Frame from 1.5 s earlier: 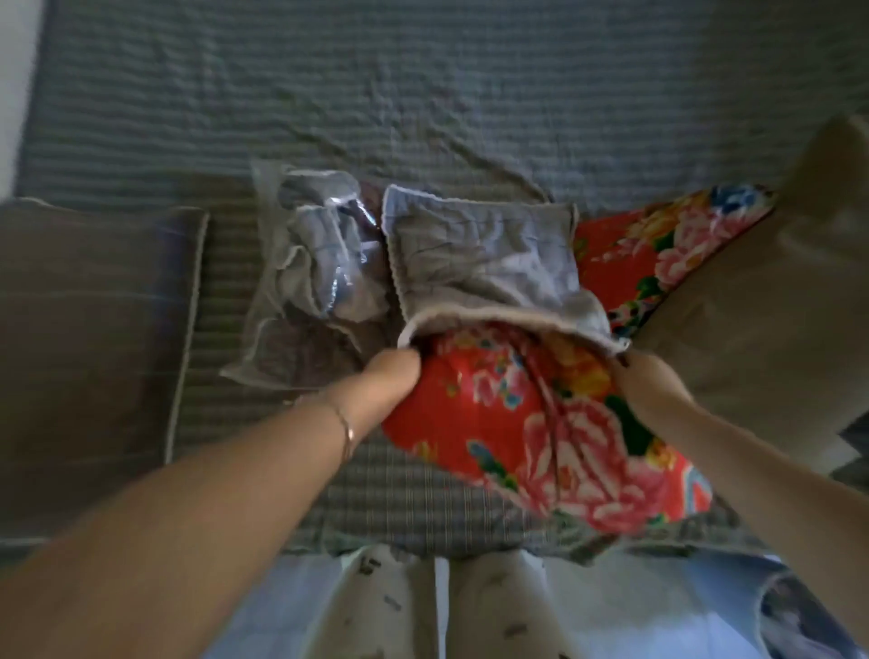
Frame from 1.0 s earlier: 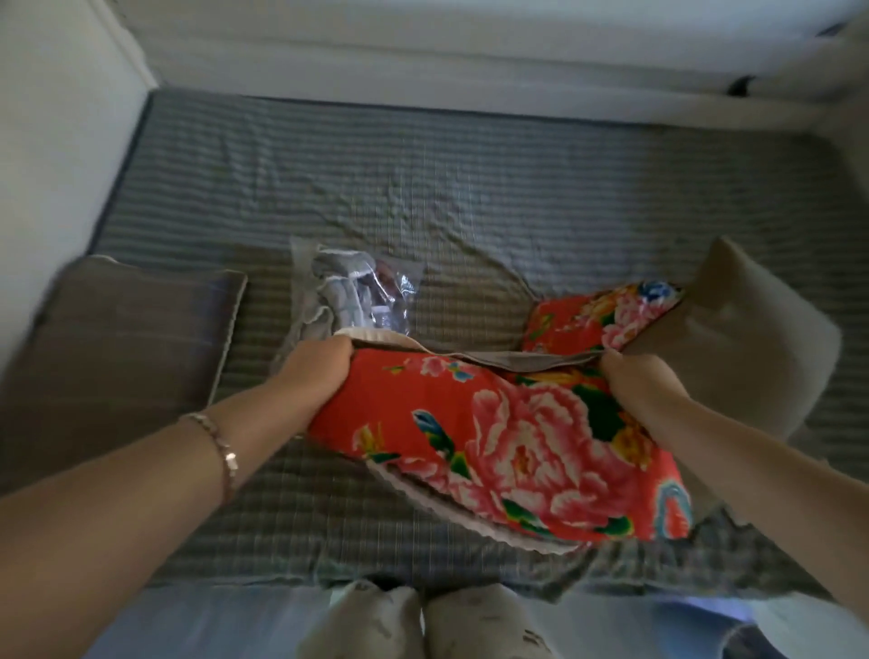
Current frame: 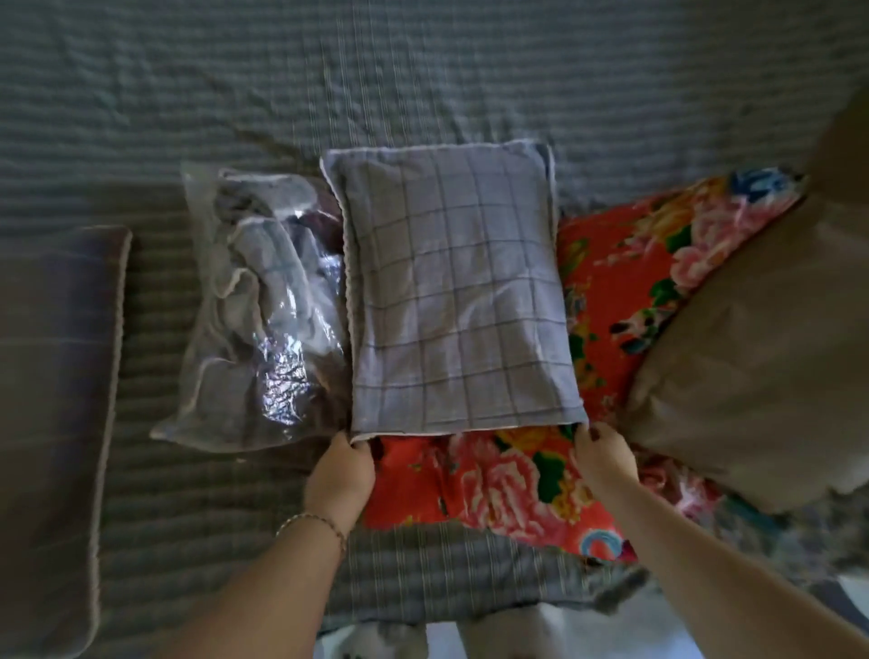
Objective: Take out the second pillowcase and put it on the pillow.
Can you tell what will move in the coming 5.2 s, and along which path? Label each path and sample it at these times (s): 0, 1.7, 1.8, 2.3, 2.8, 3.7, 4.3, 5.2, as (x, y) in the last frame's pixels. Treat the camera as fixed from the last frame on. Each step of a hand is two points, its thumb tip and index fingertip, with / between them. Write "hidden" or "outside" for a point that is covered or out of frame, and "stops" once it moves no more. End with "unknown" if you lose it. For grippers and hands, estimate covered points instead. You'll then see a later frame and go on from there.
red floral pillow: (496, 482) (524, 447) (522, 448) (454, 440) (468, 450) (431, 441) (452, 426) (495, 456)
grey plaid pillowcase: (455, 292) (452, 285) (449, 288) (452, 288) (455, 300) (451, 303) (462, 300) (468, 310)
left hand: (357, 437)/(354, 444) (384, 483)/(382, 437) (366, 488)/(390, 425) (508, 580)/(538, 532) (355, 473)/(364, 477) (338, 481)/(329, 489) (505, 492)/(515, 444) (521, 538)/(499, 522)
right hand: (583, 425)/(578, 439) (503, 390)/(506, 379) (500, 390)/(506, 373) (449, 395)/(457, 384) (507, 446)/(502, 422) (336, 492)/(326, 488) (567, 592)/(568, 566) (556, 559)/(573, 556)

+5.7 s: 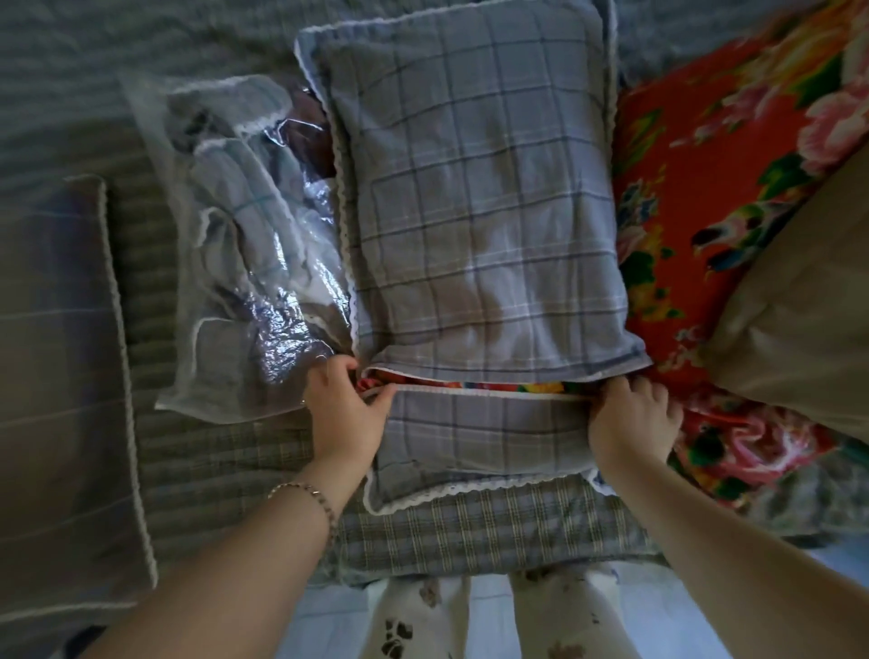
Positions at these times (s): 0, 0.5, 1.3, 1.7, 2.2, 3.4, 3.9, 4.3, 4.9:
red floral pillow: (482, 387) (508, 391) stops
grey plaid pillowcase: (482, 251) (474, 247) (468, 244) (476, 244) (483, 232) (495, 224) (501, 232) (489, 230) (497, 227)
left hand: (391, 388)/(357, 369) (362, 392)/(373, 398) (347, 392)/(356, 397) (356, 392)/(364, 395) (459, 377)/(465, 360) (605, 376)/(613, 374) (631, 356)/(629, 392) (611, 365)/(613, 368) (612, 384)/(600, 414)
right hand: (611, 398)/(609, 387) (360, 408)/(361, 386) (353, 395)/(374, 393) (373, 375)/(381, 395) (630, 384)/(655, 383) (612, 372)/(620, 377) (634, 373)/(634, 377) (622, 375)/(607, 362) (652, 340)/(654, 353)

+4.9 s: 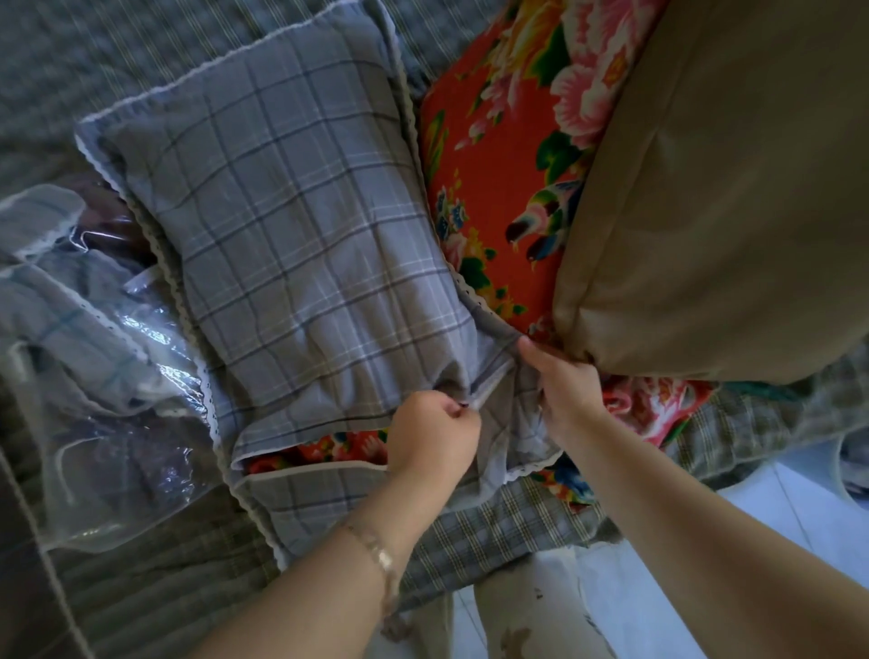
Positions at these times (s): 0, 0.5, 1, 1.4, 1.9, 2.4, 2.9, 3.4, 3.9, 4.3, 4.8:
grey plaid pillowcase: (312, 279) (358, 284) (404, 267) (406, 261) (345, 250) (181, 609) outside outside (101, 478) (45, 499) (97, 502)
left hand: (468, 401)/(461, 436) (232, 492)/(226, 522) (243, 472)/(248, 488) (293, 457)/(299, 462) outside unknown
right hand: (507, 340)/(517, 350) (423, 383)/(427, 359) (328, 471)/(327, 479) (421, 421)/(482, 399) unknown

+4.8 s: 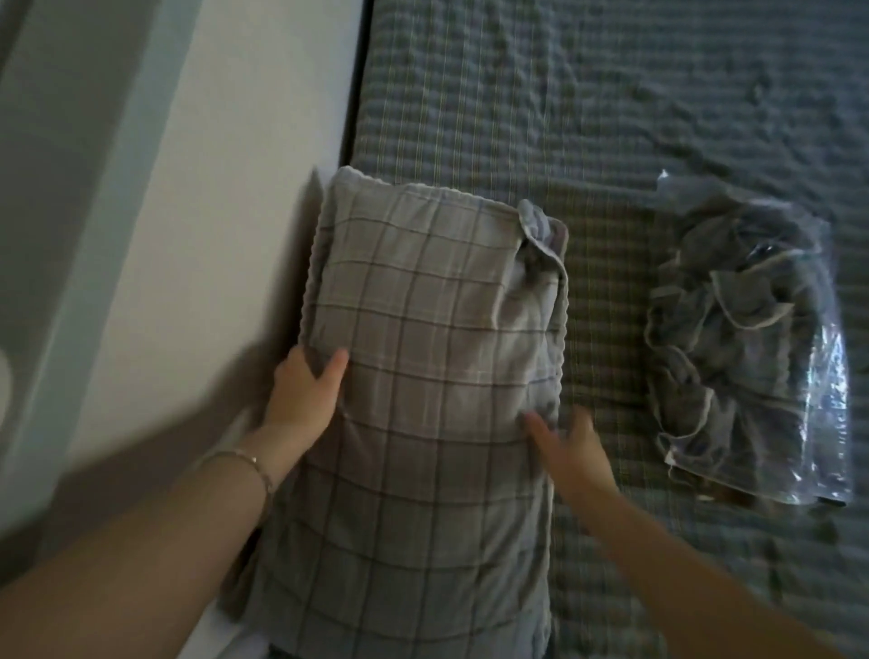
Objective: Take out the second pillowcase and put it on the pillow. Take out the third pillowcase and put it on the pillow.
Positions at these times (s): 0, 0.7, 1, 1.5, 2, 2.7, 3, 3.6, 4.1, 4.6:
grey plaid pillowcase: (428, 414) (439, 397) (439, 397) (439, 397) (439, 397) (429, 402) (435, 391) stops
left hand: (339, 350)/(306, 343) (406, 280)/(362, 235) (448, 285)/(442, 249) (456, 334)/(448, 293) (408, 401)/(395, 358) (285, 498)/(243, 519) (472, 504)/(482, 445) outside outside (825, 518)/(791, 497)
right hand: (522, 411)/(551, 412) (541, 243)/(566, 232) (450, 268)/(460, 229) (463, 315)/(481, 279) (448, 425)/(478, 379) (555, 560)/(545, 595) (575, 588)/(570, 578) outside outside outside

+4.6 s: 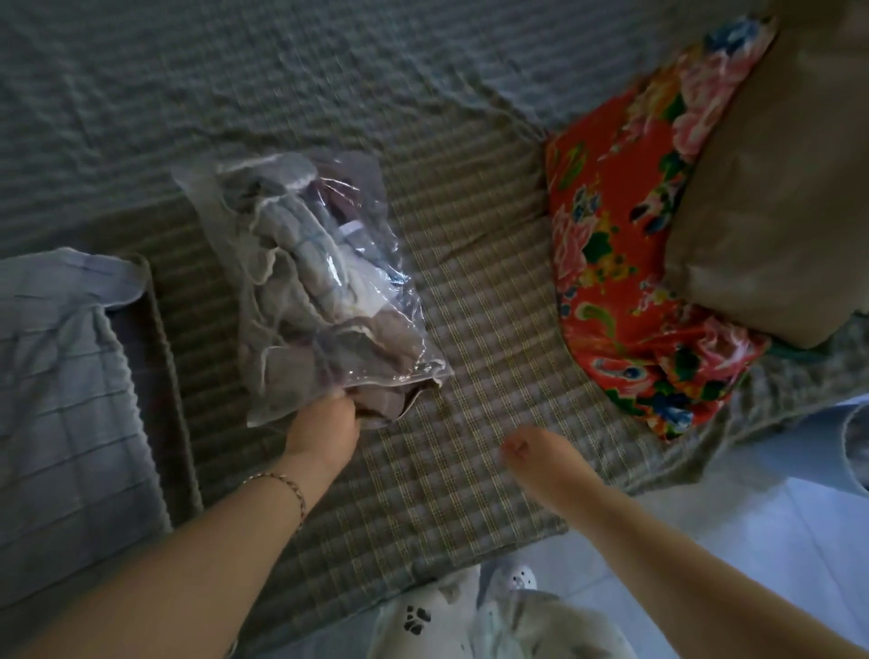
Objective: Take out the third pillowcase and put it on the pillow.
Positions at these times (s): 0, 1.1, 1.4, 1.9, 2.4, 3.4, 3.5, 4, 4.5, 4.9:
brown pillowcase with white trim: (367, 380) hidden hidden hidden outside hidden outside hidden outside hidden

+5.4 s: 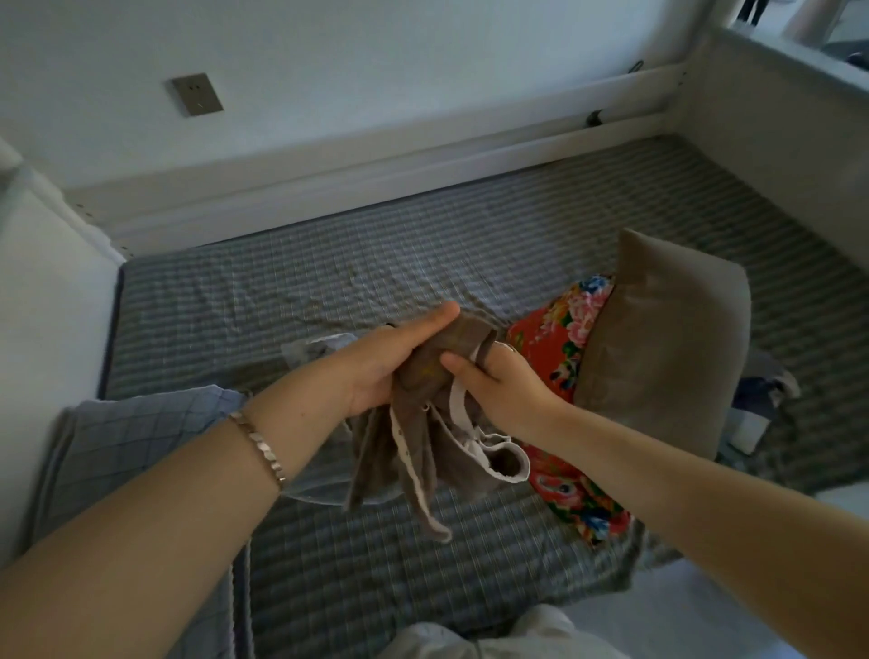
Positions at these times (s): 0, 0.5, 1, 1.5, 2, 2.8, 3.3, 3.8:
brown pillowcase with white trim: (432, 414) (456, 441) (433, 451) (525, 445) (485, 378) (399, 396) (420, 419) (497, 419)
left hand: (459, 310)/(470, 347) (402, 327)/(412, 291) (366, 400)/(341, 406) (471, 409)/(492, 357) (390, 333)/(386, 317) (331, 324)/(337, 303) (410, 364)/(426, 335) (485, 389)/(487, 368)
right hand: (440, 354)/(424, 355) (467, 386)/(494, 388) (503, 372)/(503, 378) (558, 363)/(533, 328) (603, 382)/(585, 323) (432, 415)/(443, 392) (474, 372)/(480, 361) (576, 364)/(626, 360)

